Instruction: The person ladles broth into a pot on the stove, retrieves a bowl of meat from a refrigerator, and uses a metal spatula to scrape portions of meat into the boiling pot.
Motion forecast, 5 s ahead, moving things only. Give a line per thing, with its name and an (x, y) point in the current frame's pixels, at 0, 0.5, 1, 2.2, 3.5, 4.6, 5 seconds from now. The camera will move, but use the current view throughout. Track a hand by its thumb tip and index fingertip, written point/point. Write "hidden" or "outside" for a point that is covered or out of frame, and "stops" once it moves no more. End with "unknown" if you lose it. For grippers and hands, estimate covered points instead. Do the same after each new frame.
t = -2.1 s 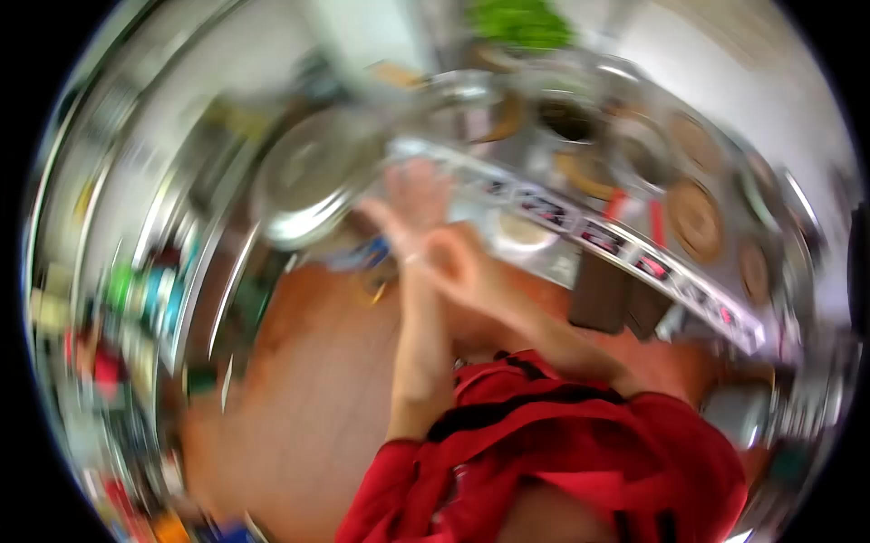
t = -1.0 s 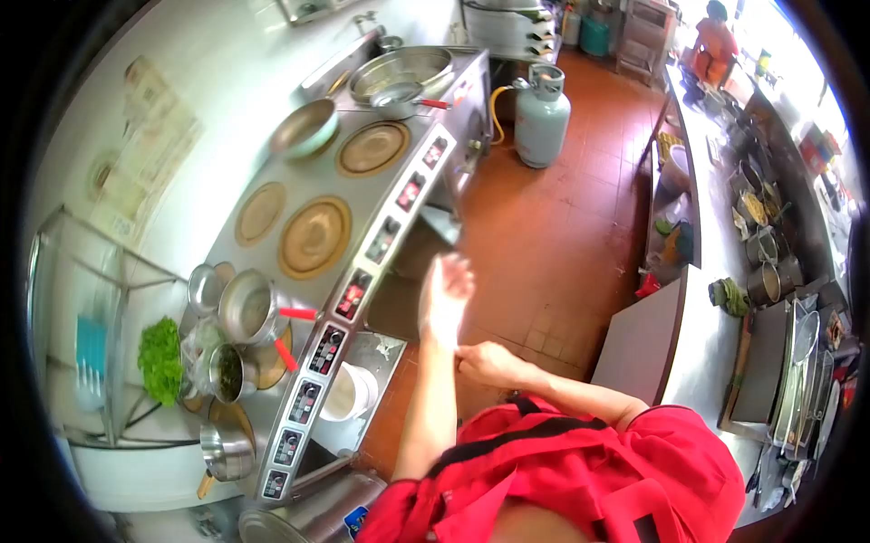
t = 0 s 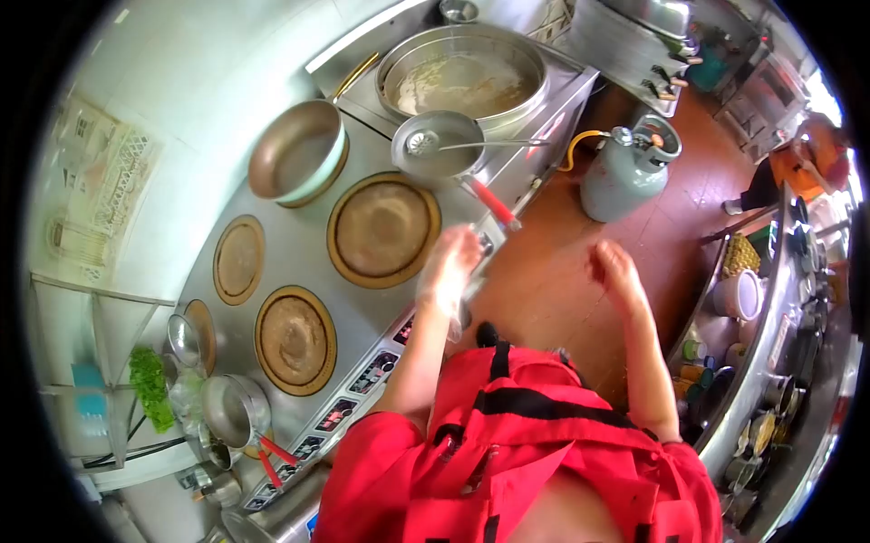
steel saucepan with red handle: (438, 148) (437, 145) (456, 120) (445, 134) (442, 143) stops
slotted metal spoon: (423, 143) (427, 142) (414, 95) (397, 200) (397, 206) (396, 200) (398, 196)
large long-handled steel ladle: hidden hidden hidden hidden (458, 75) (451, 57) (448, 59)
left hand: (455, 233)/(464, 230) (493, 188)/(479, 189) (544, 140)/(539, 141) (510, 154)/(495, 168) (517, 165)/(496, 168) (519, 175)/(498, 174) (523, 170)/(503, 171)
right hand: (598, 247)/(587, 253) (518, 138)/(508, 145) (559, 120)/(543, 129) (542, 31)/(546, 35) (529, 75)/(526, 76) (568, 53)/(557, 56) (571, 56)/(555, 58)

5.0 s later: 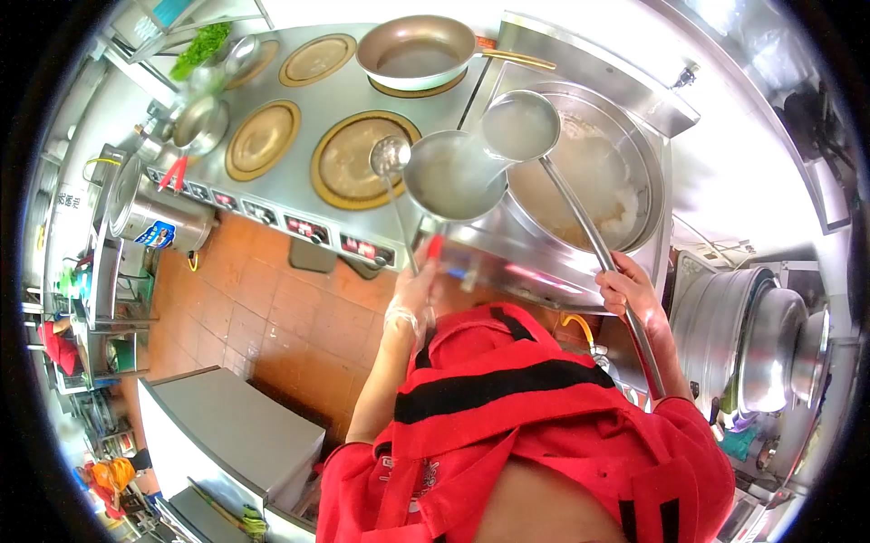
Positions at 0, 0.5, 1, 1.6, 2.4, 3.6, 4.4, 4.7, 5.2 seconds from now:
steel saucepan with red handle: (455, 176) (455, 178) (456, 180) (456, 179) (458, 180) (366, 165) (360, 153) stops
slotted metal spoon: (390, 156) (390, 161) (390, 163) (401, 163) (422, 159) (314, 156) (307, 133) (260, 130) (153, 167)
large long-handled steel ladle: (521, 126) (522, 123) (511, 127) (573, 157) hidden hidden hidden hidden hidden
left hand: (435, 261)/(432, 241) (436, 262)/(434, 243) (437, 264)/(434, 244) (442, 263)/(437, 245) (449, 261)/(449, 265) (354, 247)/(353, 249) (316, 225)/(322, 222) (274, 215)/(285, 209) (164, 228)/(172, 232)
right hand: (605, 274)/(598, 254) (606, 278)/(603, 251) (598, 286)/(599, 256) (606, 294)/(609, 274) (671, 235)/(667, 235) (664, 259)/(670, 246) (507, 278)/(501, 267) (430, 284)/(424, 277) (302, 258)/(301, 265)

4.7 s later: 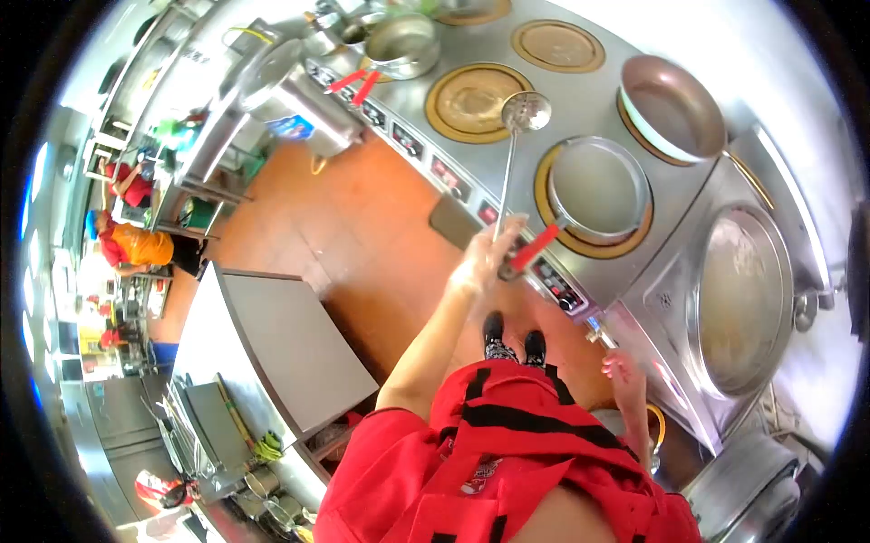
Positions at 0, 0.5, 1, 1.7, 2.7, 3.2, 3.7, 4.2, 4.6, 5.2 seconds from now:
slotted metal spoon: (526, 113) (350, 73) (336, 55) (391, 42) hidden hidden hidden hidden hidden hidden
steel refrigerator door: hidden hidden hidden hidden (342, 338) (342, 338) (342, 338) (305, 318) (270, 297) (208, 255)
left hand: (512, 227)/(520, 221) (339, 154)/(347, 162) (306, 116)/(313, 120) (354, 67)/(354, 72) (218, 209)/(222, 210) (183, 253)/(187, 253) (201, 293)/(206, 295) (226, 314)/(226, 319) (222, 309)/(222, 315) (201, 237)/(203, 227)
right hand: (612, 365)/(609, 354) (492, 263)/(485, 267) (512, 240)/(504, 244) (482, 278)/(468, 279) (319, 178)/(319, 179) (214, 194)/(216, 195) (195, 251)/(198, 249) (186, 295)/(187, 293) (186, 308)/(187, 306) (180, 309)/(181, 307)

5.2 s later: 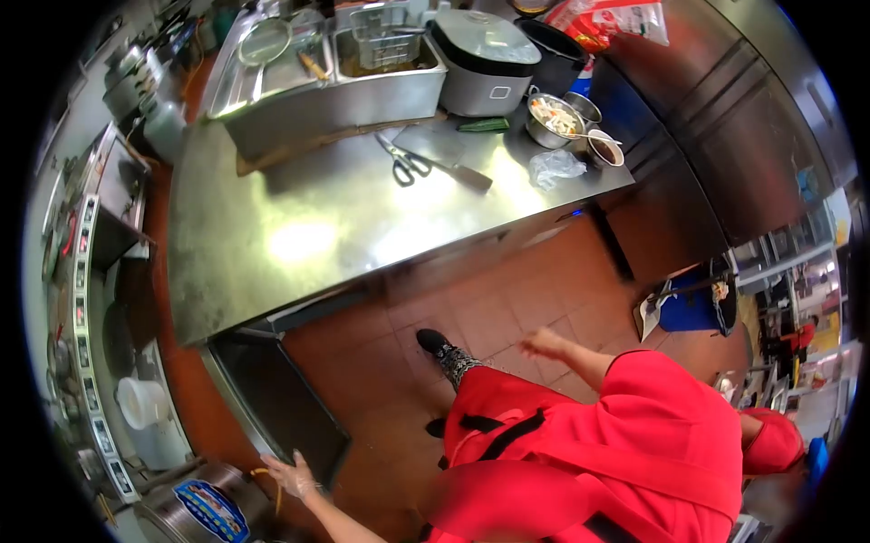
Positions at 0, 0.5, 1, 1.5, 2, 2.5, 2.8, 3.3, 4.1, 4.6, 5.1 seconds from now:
steel refrigerator door: (279, 407) (299, 405) (321, 388) (312, 388) (313, 400) (294, 387) (294, 388) (285, 426) (280, 422) (275, 431) (275, 433)
white bowl of dark sauce: (605, 149) (602, 143) (615, 146) (592, 149) (522, 141) (523, 134) stops
left hand: (296, 456)/(264, 459) (321, 421)/(271, 416) (343, 374)/(292, 371) (336, 380)/(287, 391) (329, 392)/(279, 394) (312, 416)/(275, 416) (297, 432)/(260, 428) (259, 446)/(237, 450) (256, 446)/(239, 456) (258, 456)/(240, 464) (257, 460)/(240, 469)
right hand: (524, 338)/(522, 343) (615, 165)/(605, 169) (619, 172)/(618, 171) (605, 176)/(603, 172) (535, 161)/(534, 159) (542, 178)/(535, 184) (488, 320)/(481, 320) (312, 319)/(316, 325) (270, 272)/(266, 278) (256, 273)/(251, 277) (270, 287)/(262, 288)

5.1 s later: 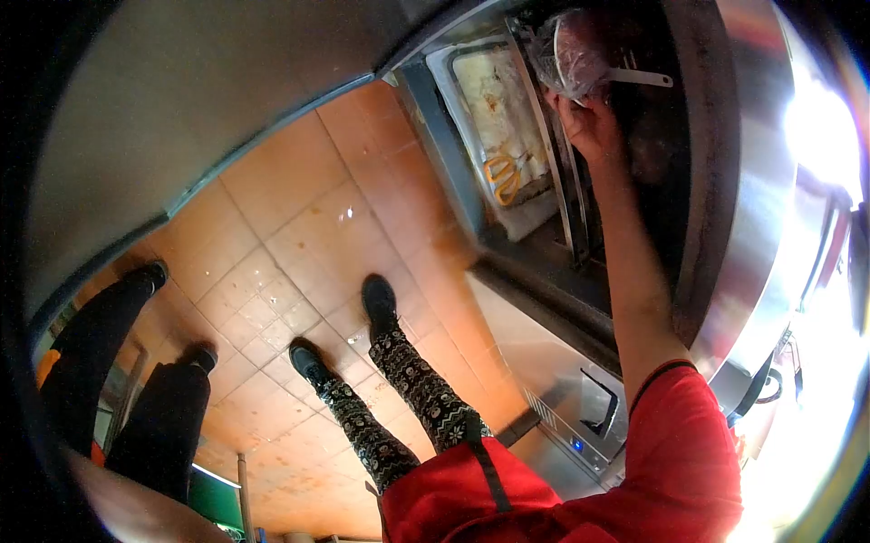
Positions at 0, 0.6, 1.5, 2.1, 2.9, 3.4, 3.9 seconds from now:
steel refrigerator door: (183, 102) (185, 94) (476, 143) (476, 143) hidden hidden hidden
white bowl of minced meat: (576, 57) (491, 181) (790, 264) (764, 97) stops
clear plastic cover: (560, 57) (487, 199) (792, 263) (782, 97) (782, 97) (782, 97) (785, 71)
flat metal spatula: (636, 77) (721, 139) (831, 307) hidden hidden hidden (813, 128)
right hand: (582, 101)/(566, 75) (511, 213)/(495, 197) (801, 331)/(788, 289) (764, 91)/(759, 92) unknown

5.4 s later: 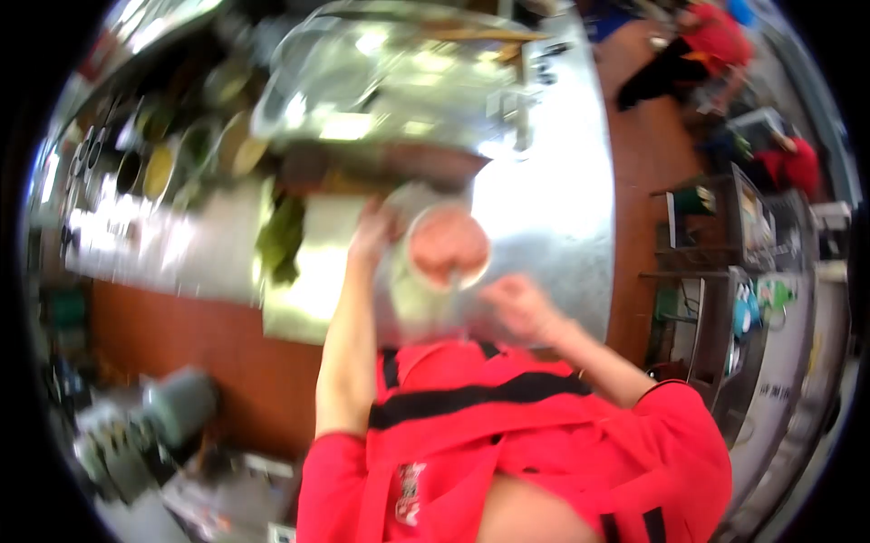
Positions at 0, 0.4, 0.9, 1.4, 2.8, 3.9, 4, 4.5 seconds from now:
white bowl of minced meat: (449, 246) (452, 250) (465, 265) (461, 257) (474, 243) stops
clear plastic cover: (415, 206) (427, 213) (423, 207) (426, 236) (426, 236) (426, 236) (426, 236) hidden
flat metal spatula: (454, 288) (472, 274) (527, 271) (475, 233) (508, 287) (502, 237) (504, 251) (505, 259)
portion of minced meat: hidden hidden hidden hidden (467, 273) (513, 209) (509, 216) (464, 311)
left hand: (393, 207)/(386, 206) (424, 218)/(423, 214) (398, 208)/(387, 206) (463, 295)/(433, 264) (447, 258)/(446, 276) (491, 196)/(500, 181) (476, 198)/(491, 183) (407, 319)/(450, 257)
right hand: (494, 306)/(489, 299) (488, 299)/(483, 292) (534, 277)/(526, 271) (481, 240)/(476, 233) (502, 290)/(493, 281) (522, 296)/(515, 270) (526, 304)/(523, 283) (535, 288)/(520, 279)

